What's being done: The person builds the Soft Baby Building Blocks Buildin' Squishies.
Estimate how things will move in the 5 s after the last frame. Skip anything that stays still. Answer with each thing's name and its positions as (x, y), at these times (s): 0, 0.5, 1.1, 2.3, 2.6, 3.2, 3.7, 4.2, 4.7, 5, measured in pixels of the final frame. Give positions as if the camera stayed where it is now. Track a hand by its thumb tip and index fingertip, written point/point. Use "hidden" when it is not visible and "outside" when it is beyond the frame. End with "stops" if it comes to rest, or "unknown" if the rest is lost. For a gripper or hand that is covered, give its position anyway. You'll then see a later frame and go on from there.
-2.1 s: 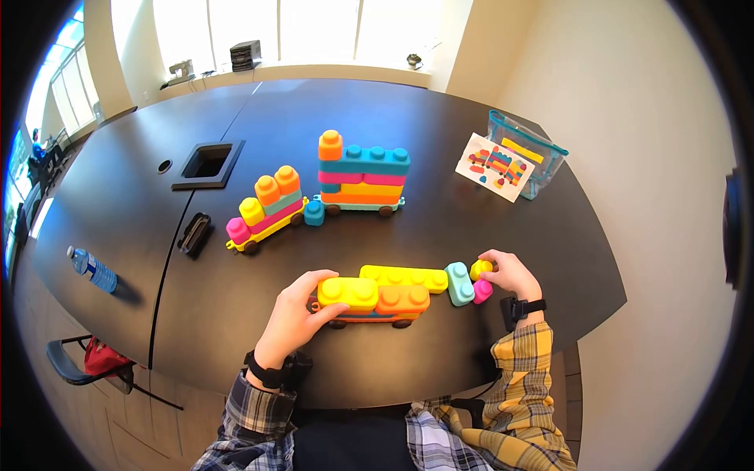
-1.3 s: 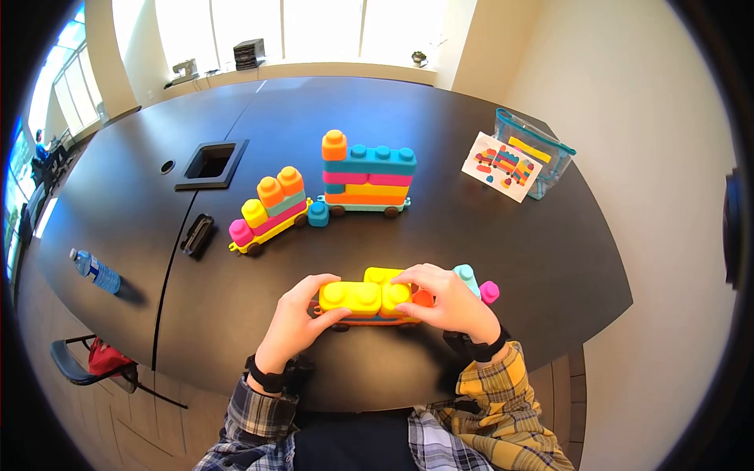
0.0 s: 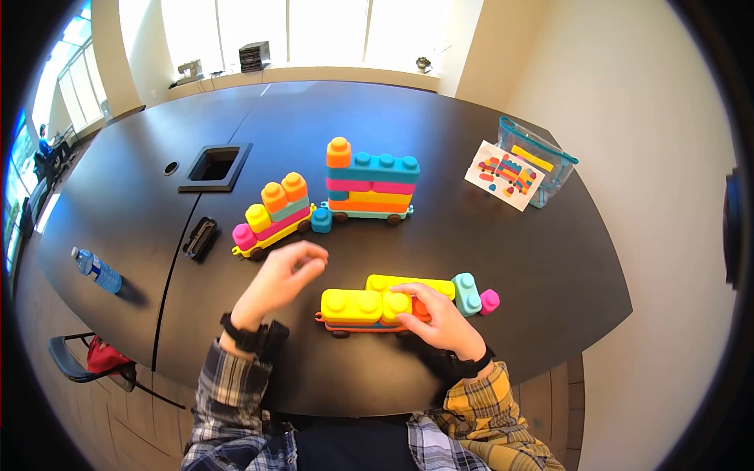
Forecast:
small dark teal one-stud block: (322, 220) (325, 224) (383, 266) (420, 305) (419, 306) (416, 320) stops
long yellow four-stud block: (411, 284) (411, 284) (411, 284) (411, 284) (411, 284) (410, 286) (423, 253) (372, 298) (369, 303) (369, 305)
left hand: (320, 268)/(324, 254) (321, 227)/(322, 210) (380, 275)/(390, 247) (335, 317)/(335, 283) (337, 316)/(333, 284) (335, 318)/(334, 283) (331, 318)/(330, 276) (321, 302)/(326, 265) (322, 305)/(324, 280) (327, 307)/(324, 280)
right hand: (398, 314)/(394, 287) (398, 314)/(394, 287) (384, 283)/(389, 234) (416, 320)/(419, 287) (416, 323)/(419, 287) (442, 299)/(443, 275) (450, 275)/(457, 246) (420, 307)/(416, 275) (418, 309)/(410, 285) (416, 308)/(409, 285)

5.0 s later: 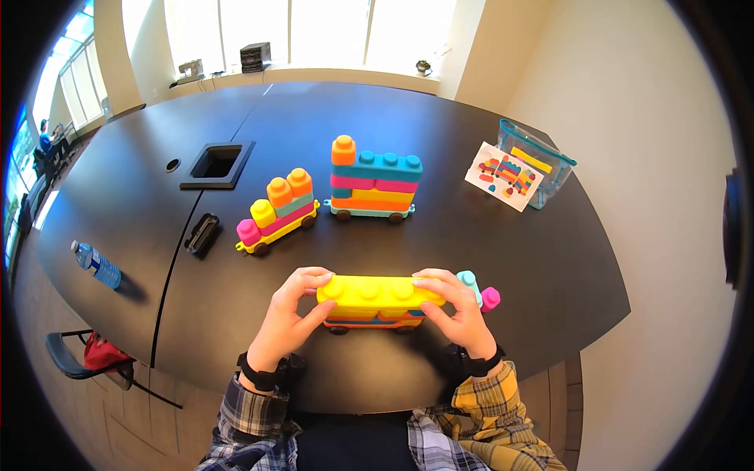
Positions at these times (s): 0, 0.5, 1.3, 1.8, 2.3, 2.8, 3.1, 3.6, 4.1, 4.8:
small yellow one-stud block: (392, 313) (392, 313) (392, 313) (392, 313) (392, 313) (392, 313) (392, 313) (392, 313) (403, 310) (467, 240)
small dark teal one-stud block: (416, 313) (416, 313) (416, 313) (416, 313) (416, 313) (416, 313) (416, 313) (416, 313) (427, 312) (483, 256)
long yellow four-stud block: (381, 292) (385, 305) (385, 305) (385, 305) (385, 305) (385, 305) (385, 305) (385, 305) (393, 303) (463, 224)
light blue two-stud block: (469, 286) (465, 292) (399, 272) (388, 284) (388, 285) (388, 285) (388, 285) (388, 285) (399, 282) (473, 209)
small pink one-stud block: (489, 299) (489, 299) (489, 299) (489, 299) (489, 299) (487, 286) (451, 278) (440, 286) (451, 287) (502, 233)
orange toy wagon with stacked blocks: (372, 320) (375, 320) (375, 320) (373, 321) (375, 319) (377, 319) (377, 319) (377, 318) (382, 316) (455, 244)
left hand: (332, 301)/(330, 273) (337, 302)/(333, 269) (344, 303)/(338, 268) (345, 303)/(340, 268) (344, 304)/(339, 269) (343, 302)/(337, 269) (342, 302)/(337, 269) (342, 303)/(337, 268) (337, 304)/(335, 281) (424, 231)/(423, 196)
right hand: (420, 302)/(413, 279) (472, 289)/(484, 277) (412, 285)/(408, 252) (400, 298)/(387, 269) (463, 274)/(472, 237) (482, 295)/(489, 273) (453, 294)/(457, 256) (434, 306)/(437, 267) (416, 321)/(413, 285) (468, 265)/(476, 248)

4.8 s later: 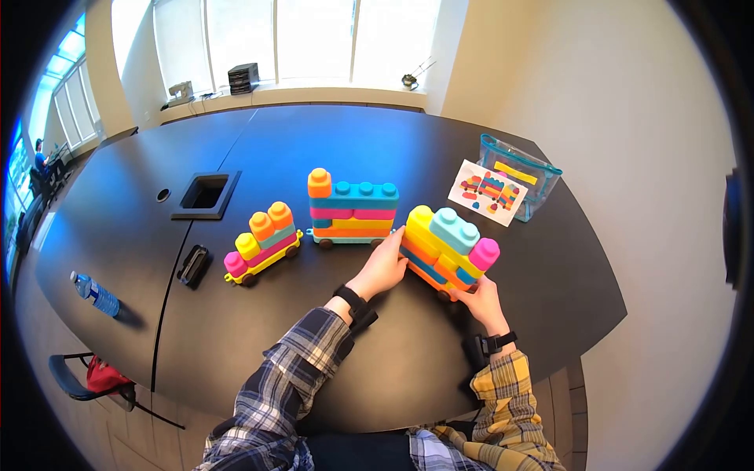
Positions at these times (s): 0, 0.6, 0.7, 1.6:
left hand: (405, 256)/(403, 221) (356, 288)/(359, 267) (306, 303)/(305, 293) (116, 344)/(129, 363)
right hand: (450, 287)/(458, 269) (472, 291)/(490, 266) (490, 295)/(501, 278) (577, 326)/(570, 328)

